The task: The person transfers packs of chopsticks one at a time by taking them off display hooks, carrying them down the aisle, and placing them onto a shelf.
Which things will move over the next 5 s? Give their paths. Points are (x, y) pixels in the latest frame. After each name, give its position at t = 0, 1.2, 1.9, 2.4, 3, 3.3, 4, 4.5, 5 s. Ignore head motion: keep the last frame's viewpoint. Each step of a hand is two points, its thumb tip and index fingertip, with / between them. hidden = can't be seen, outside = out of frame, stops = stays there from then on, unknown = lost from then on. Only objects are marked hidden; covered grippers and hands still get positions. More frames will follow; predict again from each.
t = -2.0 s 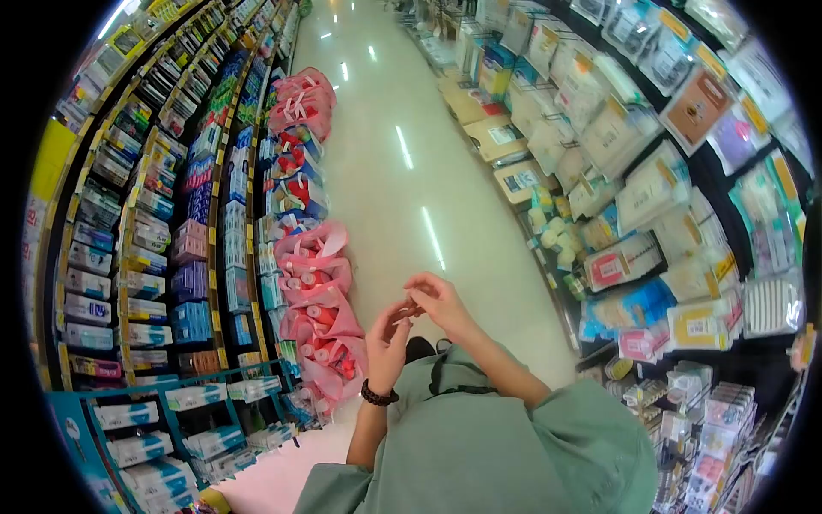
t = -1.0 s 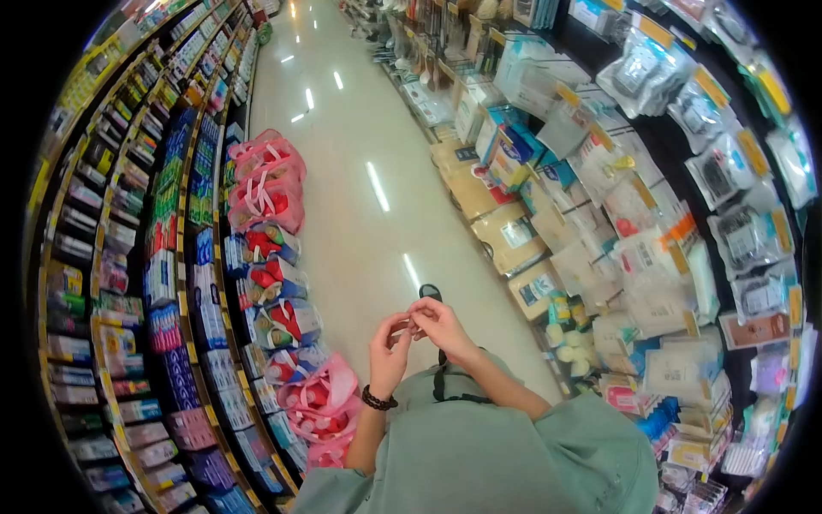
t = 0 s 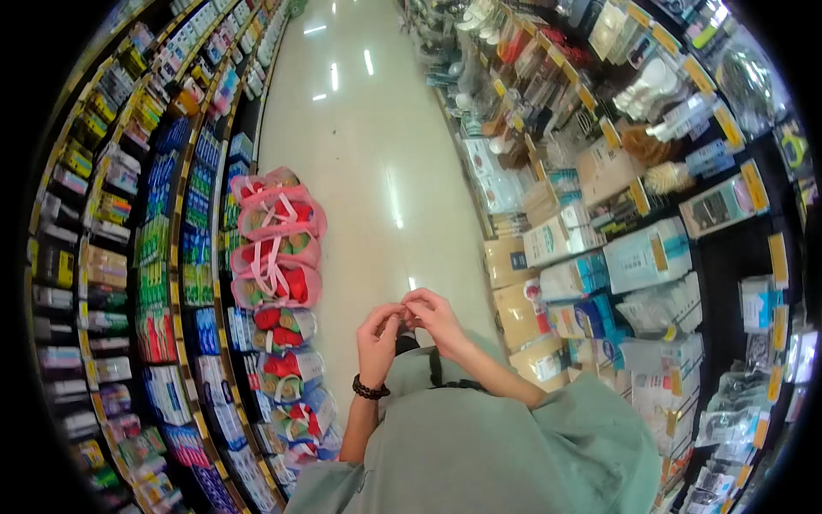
left hand: (395, 315)/(402, 307) (407, 38)/(410, 38) outside outside outside outside outside outside outside
right hand: (409, 303)/(404, 304) (413, 40)/(410, 40) outside outside outside outside outside outside outside

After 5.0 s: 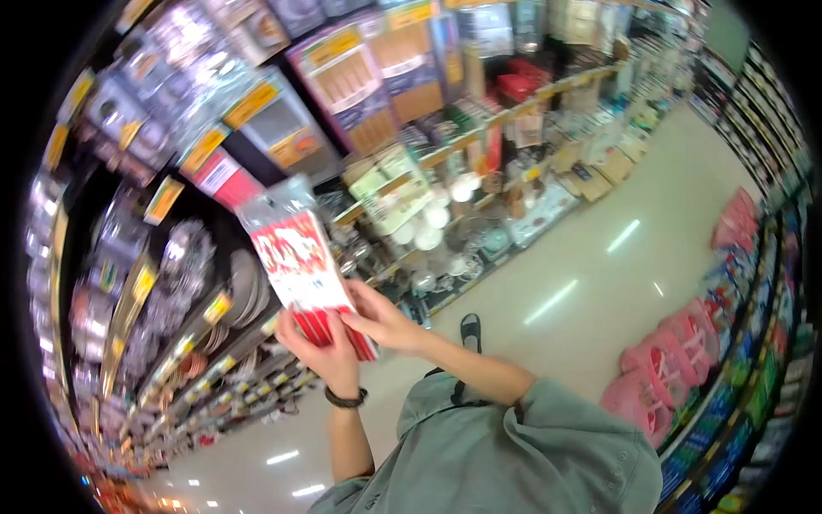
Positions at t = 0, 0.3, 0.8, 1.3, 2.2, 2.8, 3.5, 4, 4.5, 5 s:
pack of red chopsticks: (303, 272) (462, 253) (579, 221) (642, 224) (705, 184) (727, 162) (750, 160) (754, 144) (746, 129) (739, 110)
left hand: (330, 314)/(292, 306) (462, 278)/(449, 257) (567, 217)/(570, 217) (627, 216)/(629, 218) (698, 175)/(698, 178) (722, 154)/(721, 158) (748, 152)/(746, 154) (751, 137)/(750, 139) (745, 124)/(743, 125) (738, 105)/(736, 105)
right hand: (343, 317)/(331, 285) (480, 266)/(473, 249) (624, 175)/(620, 172) (681, 215)/(678, 214) (728, 184)/(725, 185) (745, 166)/(744, 166) (763, 163)/(762, 163) (764, 148)/(763, 149) (756, 133)/(755, 133) (746, 111)/(745, 111)

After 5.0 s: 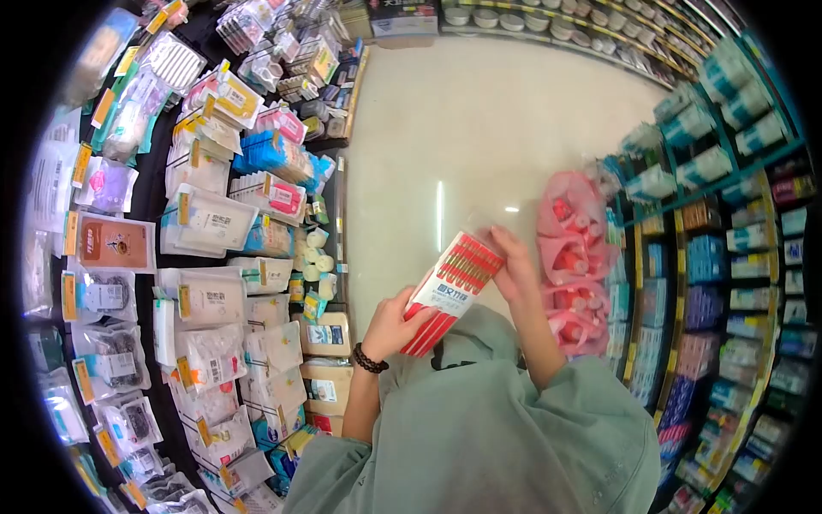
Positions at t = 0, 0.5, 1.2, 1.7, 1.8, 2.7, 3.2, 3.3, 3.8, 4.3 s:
pack of red chopsticks: (452, 290) (370, 121) (381, 14) outside outside outside outside stops
left hand: (434, 309)/(427, 297) (355, 136)/(356, 132) (367, 21)/(366, 22) outside outside outside outside outside outside outside
right hand: (498, 229)/(486, 229) (409, 81)/(404, 85) (416, 6)/(414, 7) outside outside outside outside outside outside outside

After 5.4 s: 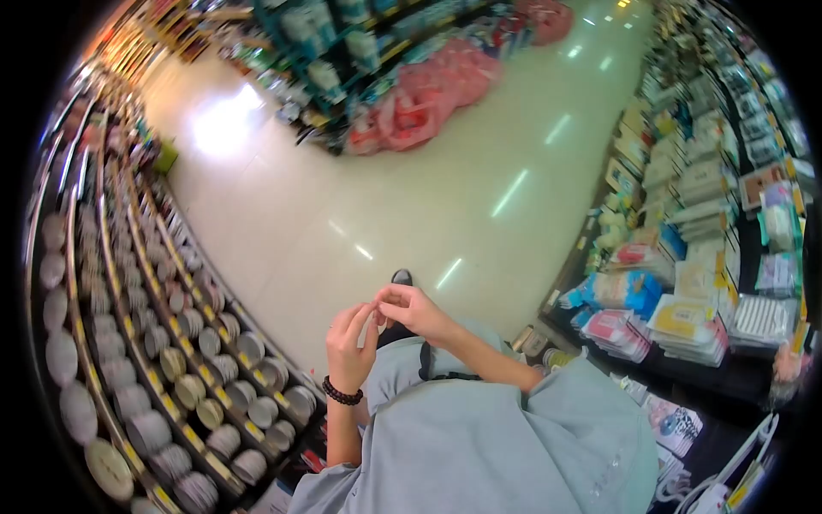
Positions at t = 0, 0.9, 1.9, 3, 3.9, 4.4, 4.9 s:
left hand: (374, 321)/(374, 304) (496, 74)/(500, 72) (596, 31)/(597, 33) (658, 23)/(654, 21) (658, 11)/(655, 10) stops
right hand: (379, 305)/(375, 309) (510, 79)/(505, 81) (602, 27)/(597, 27) (674, 26)/(666, 19) (668, 9)/(660, 4) stops

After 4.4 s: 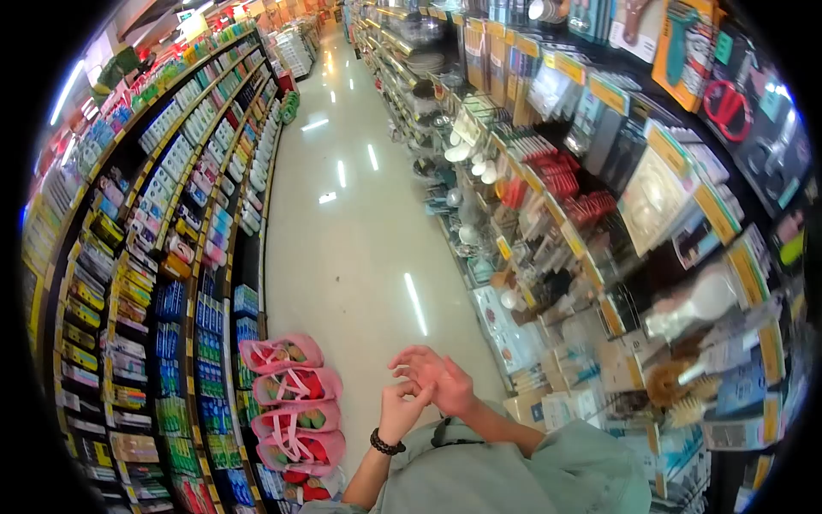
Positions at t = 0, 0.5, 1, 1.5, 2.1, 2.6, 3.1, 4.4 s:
pack of red chopsticks: hidden hidden (467, 42) (467, 42) (467, 42) (467, 42) (462, 35) (377, 99)
left hand: (431, 386)/(426, 401) (409, 255)/(405, 264) (372, 156)/(371, 156) (388, 120)/(388, 124) (427, 56)/(429, 53) (450, 46)/(455, 41) (438, 52)/(442, 49) (400, 79)/(407, 84)
right hand: (449, 355)/(402, 352) (410, 218)/(383, 227) (365, 125)/(353, 135) (403, 98)/(394, 97) (452, 55)/(456, 56) (470, 54)/(479, 56) (451, 45)/(454, 46) (360, 115)/(367, 117)

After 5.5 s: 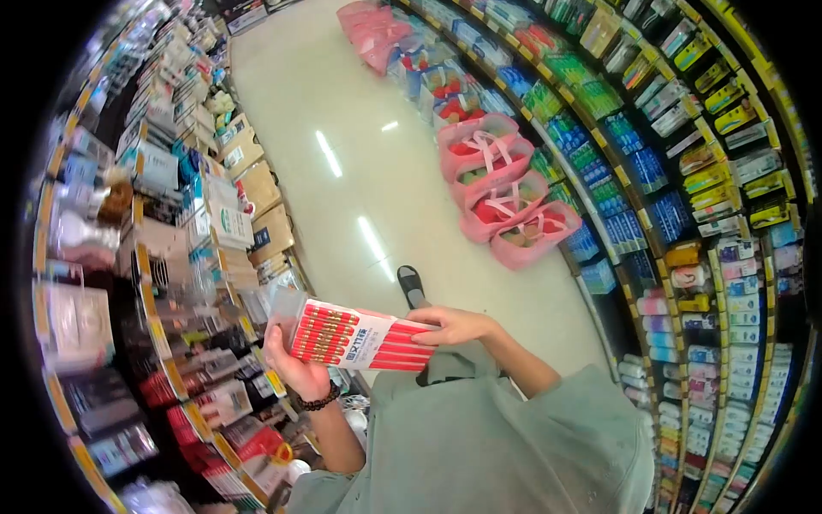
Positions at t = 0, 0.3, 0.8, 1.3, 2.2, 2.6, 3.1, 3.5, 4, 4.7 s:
pack of red chopsticks: (357, 337) (338, 202) (318, 99) (318, 5) outside outside outside outside outside outside
left hand: (271, 328)/(281, 319) (257, 182)/(267, 178) (256, 94)/(263, 94) (275, 8)/(283, 6) outside outside outside outside outside outside
right hand: (415, 339)/(404, 331) (390, 214)/(378, 215) (359, 106)/(351, 110) (347, 9)/(343, 15) outside outside outside outside outside outside

